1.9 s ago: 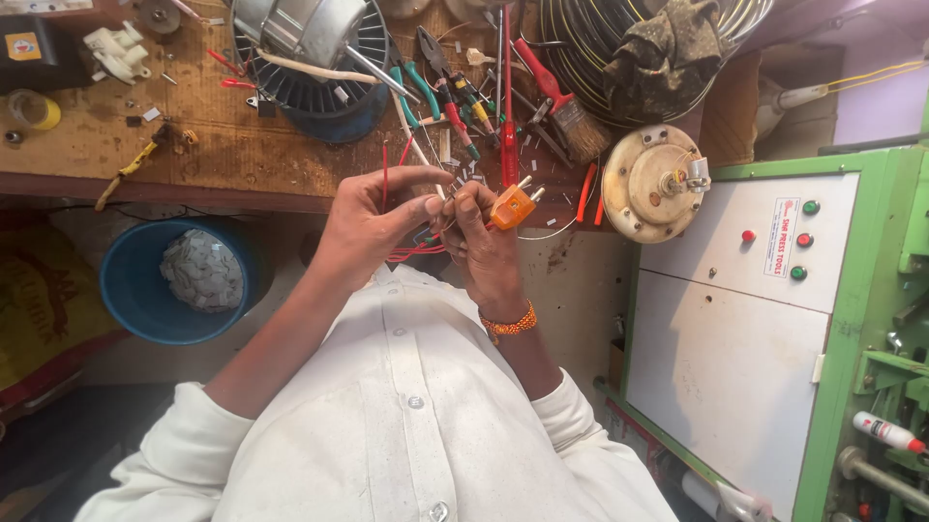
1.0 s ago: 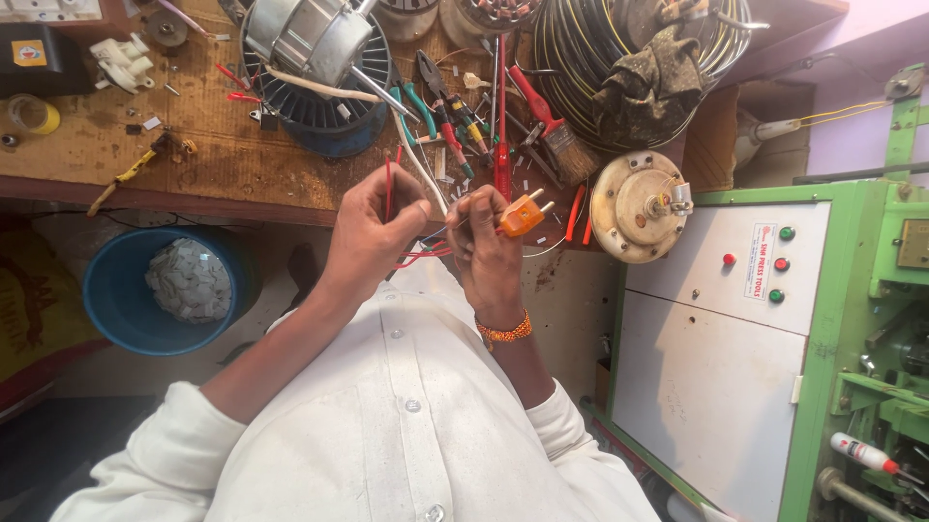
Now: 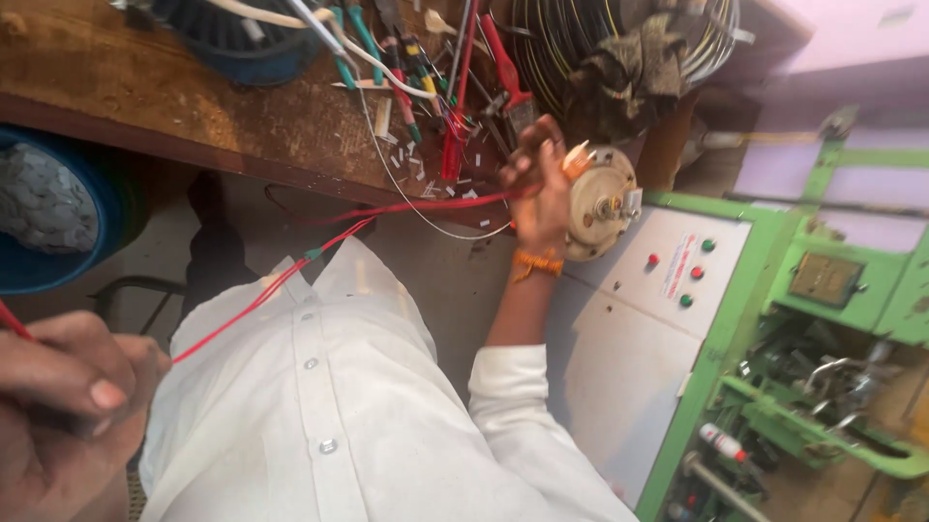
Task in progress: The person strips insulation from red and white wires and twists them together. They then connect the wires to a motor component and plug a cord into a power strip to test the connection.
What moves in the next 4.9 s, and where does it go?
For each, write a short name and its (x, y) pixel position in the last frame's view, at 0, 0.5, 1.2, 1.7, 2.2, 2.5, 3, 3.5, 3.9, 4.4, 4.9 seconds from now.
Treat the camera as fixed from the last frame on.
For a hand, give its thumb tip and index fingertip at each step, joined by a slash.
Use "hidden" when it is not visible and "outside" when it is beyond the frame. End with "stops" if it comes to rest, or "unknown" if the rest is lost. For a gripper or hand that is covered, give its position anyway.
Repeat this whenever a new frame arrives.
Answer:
orange two-pin plug: (575, 164) (455, 190) (359, 94) (345, 369) (73, 398) (167, 379) (305, 362) (511, 379) (559, 369) (460, 217) (462, 197)
red test lead wire: (327, 244) (268, 302) outside (37, 346) (139, 396) (198, 329) (337, 387) (410, 361) (447, 328) (407, 262) (407, 264)
white motor cable: (370, 61) (370, 61) (370, 61) (370, 61) (370, 61) (370, 61) (370, 61) (370, 61) (324, 111) (343, 137) (337, 136)
left hand: (17, 396)/(109, 395) outside outside outside outside outside/(70, 385) (240, 356)/(262, 356) (333, 246)/(332, 236) (386, 187)/(384, 182) (399, 210)/(402, 200) (398, 199)/(397, 191)
right hand: (553, 144)/(549, 122) (420, 176)/(411, 157) (326, 60)/(328, 63) (343, 350)/(296, 333) outside (62, 426)/(62, 409) (243, 367)/(235, 351) (516, 359)/(502, 346) (566, 362)/(553, 352) (407, 204)/(406, 188) (407, 199)/(404, 187)

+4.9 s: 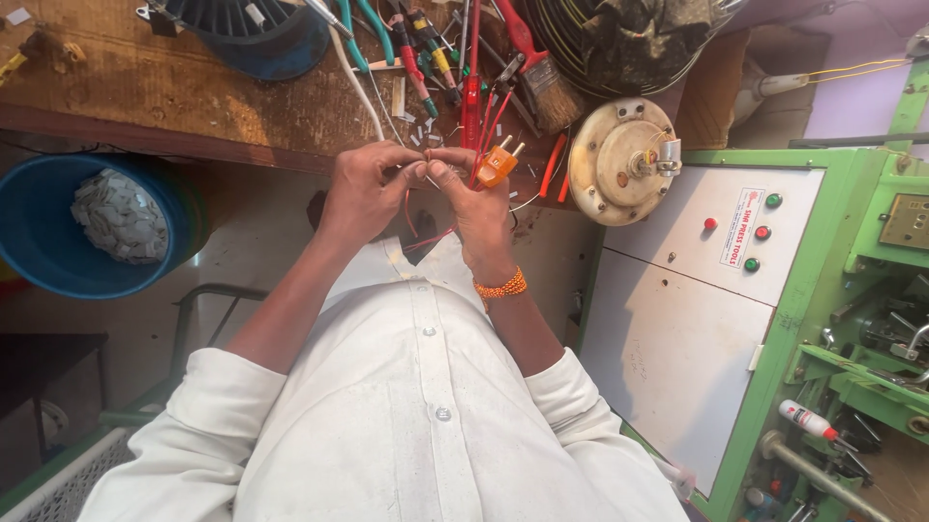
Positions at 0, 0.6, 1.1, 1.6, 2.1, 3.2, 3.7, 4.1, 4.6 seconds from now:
orange two-pin plug: (495, 167) (492, 169) (483, 173) (488, 172) (482, 177) (491, 172) (537, 152) (517, 152) (581, 176)
red test lead wire: (433, 239) (427, 229) (438, 240) (433, 241) (433, 241) (427, 234) (428, 201) (422, 206) (460, 204)
white motor cable: (357, 90) (361, 92) (369, 100) (368, 96) (365, 95) (364, 94) (405, 104) (396, 104) (354, 119)
left hand: (425, 168)/(424, 160) (414, 162)/(415, 134) (412, 156)/(415, 151) (402, 144)/(414, 155) (401, 153)/(406, 162) (409, 163)/(412, 156) (379, 206)/(383, 186) (407, 230)/(416, 231) (383, 220)/(393, 220)
right hand: (435, 167)/(433, 156) (434, 159)/(429, 152) (429, 170)/(423, 163) (427, 173)/(425, 165) (418, 182)/(419, 173) (426, 169)/(423, 164) (481, 132)/(474, 126) (466, 137)/(456, 132) (534, 145)/(512, 131)

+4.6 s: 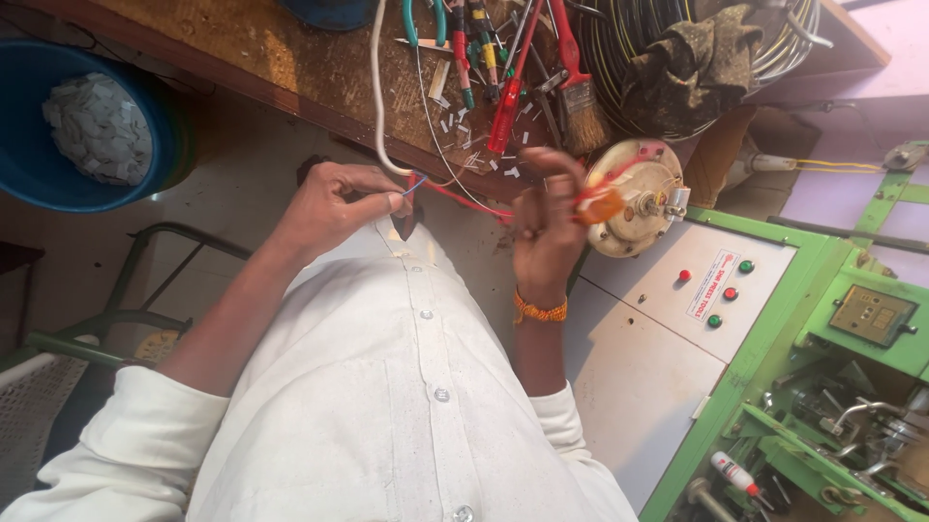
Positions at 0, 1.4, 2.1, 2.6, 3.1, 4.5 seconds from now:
orange two-pin plug: (599, 204) (477, 209) (477, 212) (477, 212) (533, 195) (528, 183)
red test lead wire: (479, 207) (468, 167) (470, 170) (473, 175) (440, 216) (428, 223)
left hand: (394, 208)/(402, 210) (399, 188)/(405, 188) (401, 190)/(407, 187) (400, 191)/(403, 191) (399, 229)/(408, 195) (414, 197)/(422, 184)
right hand: (562, 166)/(543, 149) (420, 195)/(422, 190) (420, 197)/(421, 193) (422, 199)/(420, 198) (479, 175)/(470, 167) (499, 156)/(487, 151)

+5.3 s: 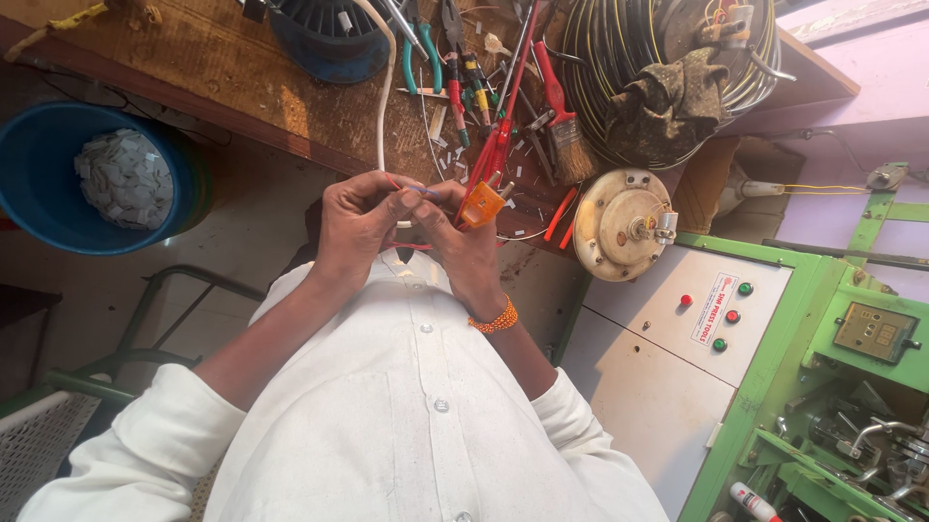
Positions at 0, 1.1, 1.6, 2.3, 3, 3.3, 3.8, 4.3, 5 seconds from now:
red test lead wire: (418, 246) (465, 176) (459, 173) (453, 170) (453, 170) (450, 171) (451, 170) (422, 245) (419, 247)
white motor cable: (383, 104) (404, 115) (399, 114) stops
left hand: (413, 195)/(418, 193) (392, 199)/(393, 185) (393, 201)/(392, 186) (389, 206)/(390, 195) (391, 204)/(390, 196) (392, 202)/(393, 197) (394, 208)/(393, 197) (385, 206)/(375, 189) (388, 184)/(380, 185)
right hand: (418, 206)/(418, 202) (412, 211)/(414, 205) (410, 214)/(413, 207) (405, 217)/(409, 210) (405, 218)/(409, 211) (403, 219)/(406, 213) (404, 219)/(407, 215) (412, 208)/(417, 205) (412, 208)/(415, 205)

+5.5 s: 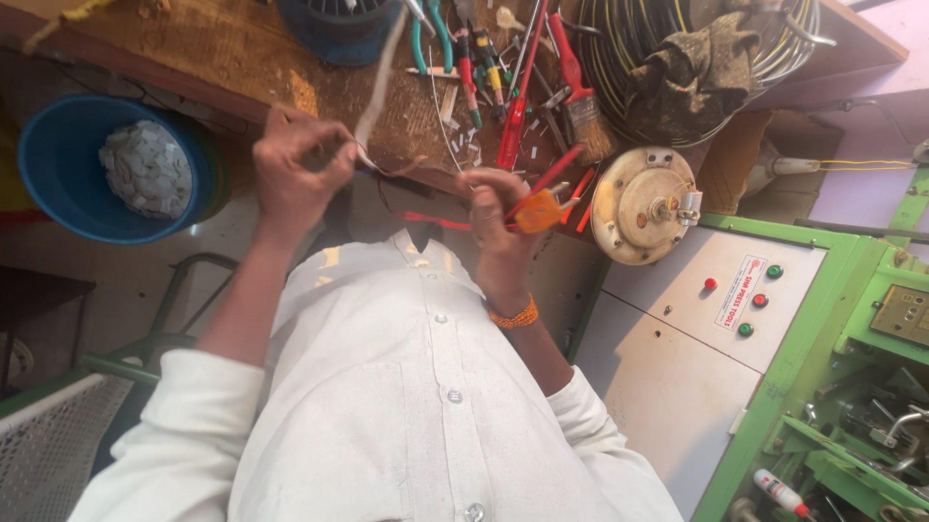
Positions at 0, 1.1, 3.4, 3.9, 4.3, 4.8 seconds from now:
orange two-pin plug: (536, 212) (461, 296) outside outside hidden hidden
red test lead wire: (443, 223) (444, 267) hidden outside outside (117, 270)
left hand: (348, 147)/(349, 143) (415, 266)/(432, 255) unknown
right hand: (483, 191)/(474, 181) (423, 300)/(434, 273) outside outside outside (247, 266)/(238, 257)

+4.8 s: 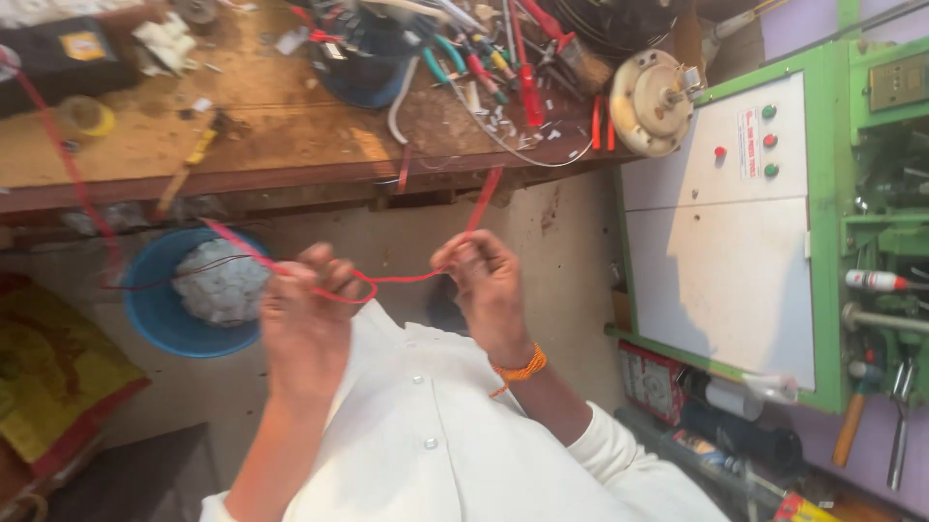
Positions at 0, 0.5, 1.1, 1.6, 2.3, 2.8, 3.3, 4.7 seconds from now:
red test lead wire: (392, 278) (524, 249) (531, 222) (530, 230) (535, 235) (533, 237) (534, 238) (519, 247)
left hand: (283, 291)/(304, 285) (407, 300)/(403, 294) (445, 275)/(440, 270) (462, 286)/(455, 281) (471, 277)/(465, 273) (472, 276)/(467, 272) (472, 274)/(467, 269) (435, 247)/(430, 243)
right hand: (464, 248)/(454, 245) (604, 164)/(593, 159) (578, 135)/(572, 131) (564, 144)/(558, 144) (559, 152)/(554, 153) (555, 154)/(550, 154) (556, 154)/(551, 155) (548, 158)/(543, 158)

